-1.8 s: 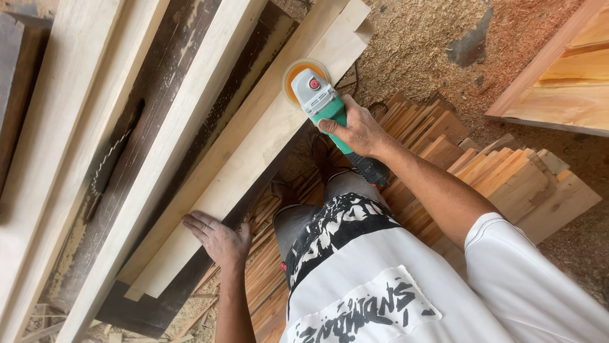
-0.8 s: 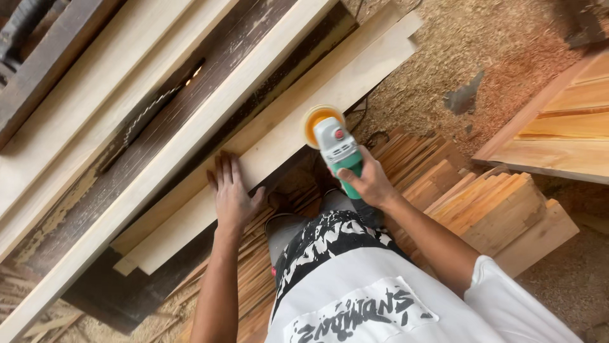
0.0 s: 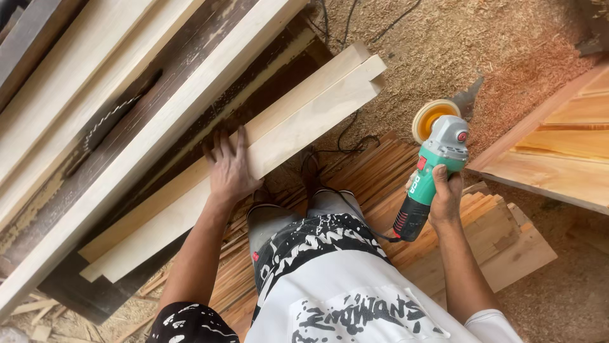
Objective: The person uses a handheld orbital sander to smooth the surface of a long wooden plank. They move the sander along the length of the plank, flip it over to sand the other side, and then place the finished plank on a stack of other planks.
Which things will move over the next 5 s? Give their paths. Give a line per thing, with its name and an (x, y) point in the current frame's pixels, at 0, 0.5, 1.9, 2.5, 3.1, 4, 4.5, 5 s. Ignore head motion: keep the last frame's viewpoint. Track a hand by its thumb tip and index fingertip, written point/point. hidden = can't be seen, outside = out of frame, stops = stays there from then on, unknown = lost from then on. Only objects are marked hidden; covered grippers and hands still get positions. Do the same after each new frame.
green and grey handheld sander: (436, 167) (451, 192) (148, 287) (124, 307) (130, 294) (183, 247) (149, 262) (197, 222)
pale wooden plank with notched ends: (243, 162) (255, 155) (187, 220) (168, 233) (174, 224) (198, 195) (201, 184) (221, 169)
left hand: (262, 185)/(237, 126) (256, 177)/(250, 133) (143, 266)/(124, 251) (141, 264)/(129, 250) (148, 261)/(131, 247) (142, 253)/(127, 242) (137, 247)/(123, 239) (135, 249)/(124, 243)
right hand: (443, 166)/(427, 158) (460, 193)/(440, 182) (133, 310)/(161, 271) (110, 327)/(141, 293) (106, 314)/(139, 273) (161, 262)/(195, 234) (131, 283)/(166, 252) (176, 234)/(209, 211)

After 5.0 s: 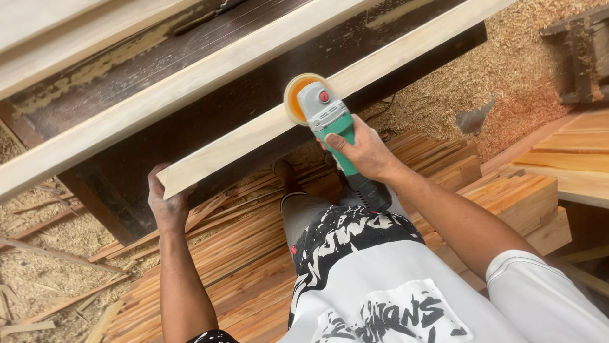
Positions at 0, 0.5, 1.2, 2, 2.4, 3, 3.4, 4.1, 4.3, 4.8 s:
green and grey handheld sander: (334, 132) (409, 91) (394, 86) (400, 83) (487, 40) (529, 44) (530, 38) (491, 52) (532, 39) (426, 74)
pale wooden plank with notched ends: (333, 91) (321, 91) (323, 87) (316, 89) (311, 91) (308, 92) (303, 90) (296, 96) (293, 96) (319, 85)
left hand: (186, 175)/(170, 166) (173, 177)/(158, 170) (169, 185)/(149, 173) (226, 161)/(198, 137) (212, 166)/(192, 143) (199, 173)/(183, 141) (195, 176)/(179, 144) (191, 179)/(172, 150) (188, 184)/(170, 153) (217, 160)/(190, 137)
right hand: (329, 136)/(331, 128) (410, 85)/(396, 88) (396, 85)/(385, 89) (404, 86)/(398, 90) (497, 28)/(462, 43) (543, 28)/(507, 39) (544, 22)/(508, 31) (505, 46)/(474, 54) (545, 24)/(508, 32) (430, 80)/(423, 84)

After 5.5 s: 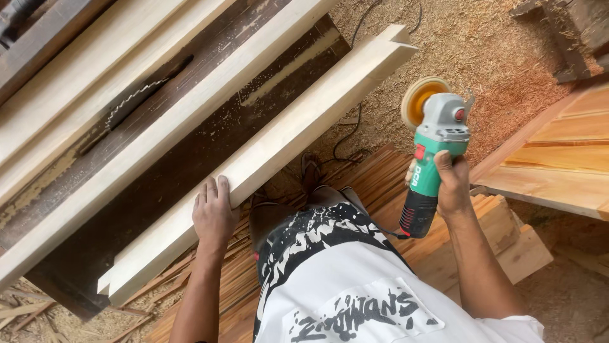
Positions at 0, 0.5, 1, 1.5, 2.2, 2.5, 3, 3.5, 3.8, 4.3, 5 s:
green and grey handheld sander: (437, 155) (454, 147) (461, 148) (457, 139) (375, 155) (311, 196) (154, 312) (123, 317) (132, 304) (137, 302) (231, 223)
pale wooden plank with notched ends: (259, 160) (267, 146) (274, 125) (279, 148) (242, 155) (274, 151) (234, 203) (225, 205) (230, 193) (242, 176) (258, 150)
left hand: (225, 202)/(220, 177) (250, 179)/(236, 147) (288, 159)/(262, 104) (265, 156)/(263, 132) (244, 173)/(224, 157) (168, 260)/(138, 257) (153, 289)/(125, 273) (150, 277)/(125, 269) (153, 270)/(130, 262) (150, 263)/(125, 256) (151, 258)/(128, 251)
right hand: (444, 150)/(421, 142) (468, 142)/(442, 137) (475, 153)/(449, 141) (473, 140)/(444, 128) (378, 157)/(364, 153) (304, 205)/(304, 190) (139, 333)/(162, 296) (100, 337)/(134, 296) (106, 324)/(138, 289) (118, 323)/(152, 288) (211, 224)/(231, 209)

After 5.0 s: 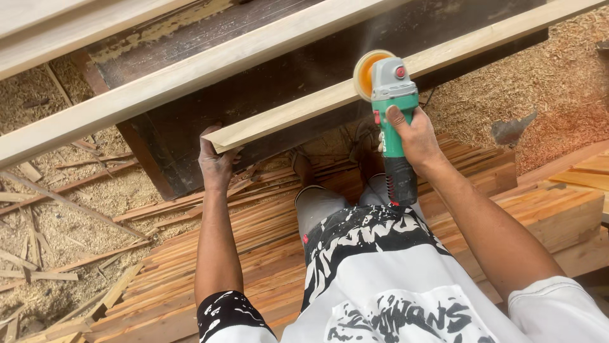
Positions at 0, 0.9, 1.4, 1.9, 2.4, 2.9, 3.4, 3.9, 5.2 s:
green and grey handheld sander: (394, 117) (362, 121) (489, 77) (409, 86) (376, 104) (466, 77) (359, 107) (261, 134) (512, 56)
pale wooden plank with notched ends: (404, 67) (386, 80) (373, 83) (381, 67) (372, 73) (360, 83) (396, 63) (393, 65) (371, 78)
left hand: (238, 144)/(220, 127) (233, 145)/(217, 130) (215, 153)/(199, 138) (230, 135)/(210, 119) (222, 141)/(203, 124) (210, 148)/(192, 135) (236, 135)/(215, 116) (240, 132)/(217, 114) (251, 102)/(194, 118)
right hand: (391, 105)/(384, 108) (356, 121)/(361, 119) (498, 62)/(471, 73) (411, 81)/(396, 87) (370, 106)/(375, 105) (470, 65)/(450, 76) (353, 107)/(351, 106) (244, 143)/(267, 130) (517, 52)/(494, 62)

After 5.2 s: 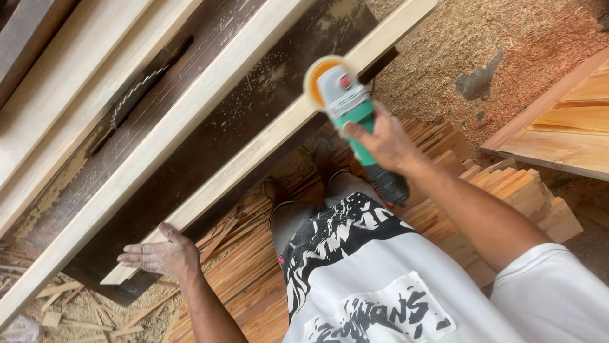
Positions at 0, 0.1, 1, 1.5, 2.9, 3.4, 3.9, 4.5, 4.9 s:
green and grey handheld sander: (354, 120) (334, 137) (384, 103) (422, 81) (502, 124) (499, 101) (550, 103) (583, 129) (507, 101)
pale wooden plank with notched ends: (276, 135) (271, 143) (249, 152) (253, 155) (262, 161) (162, 337) outside (241, 137) (241, 120)
left hand: (161, 225)/(123, 253) (162, 227)/(125, 255) (145, 236)/(107, 266) (150, 236)/(114, 265) (218, 211)/(215, 208) outside (101, 300)/outside (260, 119)/(266, 97) (261, 128)/(264, 98)
right hand: (345, 129)/(351, 118) (328, 146)/(340, 131) (381, 105)/(378, 96) (423, 70)/(407, 75) (526, 130)/(496, 116) (532, 103)/(493, 86) (593, 115)/(534, 90) outside/(579, 118) (527, 95)/(487, 89)

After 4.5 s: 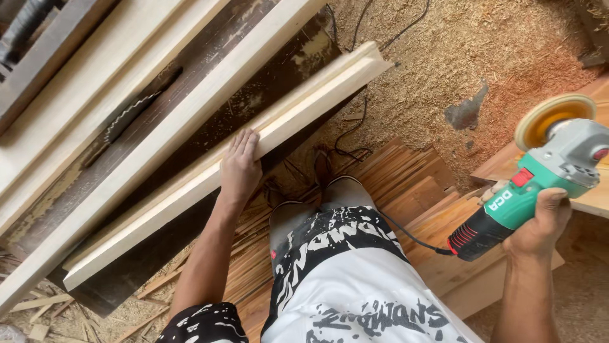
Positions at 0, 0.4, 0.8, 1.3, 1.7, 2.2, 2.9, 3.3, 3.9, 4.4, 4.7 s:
green and grey handheld sander: (528, 186) (455, 156) (333, 154) (302, 157) (321, 143) (358, 111) (336, 122) (278, 175) (284, 174) (293, 175) (235, 213)
pale wooden plank with notched ends: (238, 162) (239, 145) (246, 140) stops
left hand: (252, 150)/(257, 131) (254, 156)/(258, 131) (230, 166)/(197, 141) (226, 166)/(187, 143) (222, 174)/(187, 146) (220, 183)/(182, 155) (203, 179)/(179, 150) (199, 206)/(207, 199) (294, 191)/(311, 177) (306, 193)/(318, 179) (245, 228)/(262, 206)
right hand: (560, 197)/(529, 174) (465, 154)/(443, 141) (327, 155)/(332, 147) (291, 164)/(310, 156) (312, 149)/(329, 140) (351, 109)/(356, 106) (326, 125)/(332, 119) (268, 185)/(287, 171) (275, 185)/(295, 169) (282, 187)/(297, 168) (226, 226)/(242, 203)

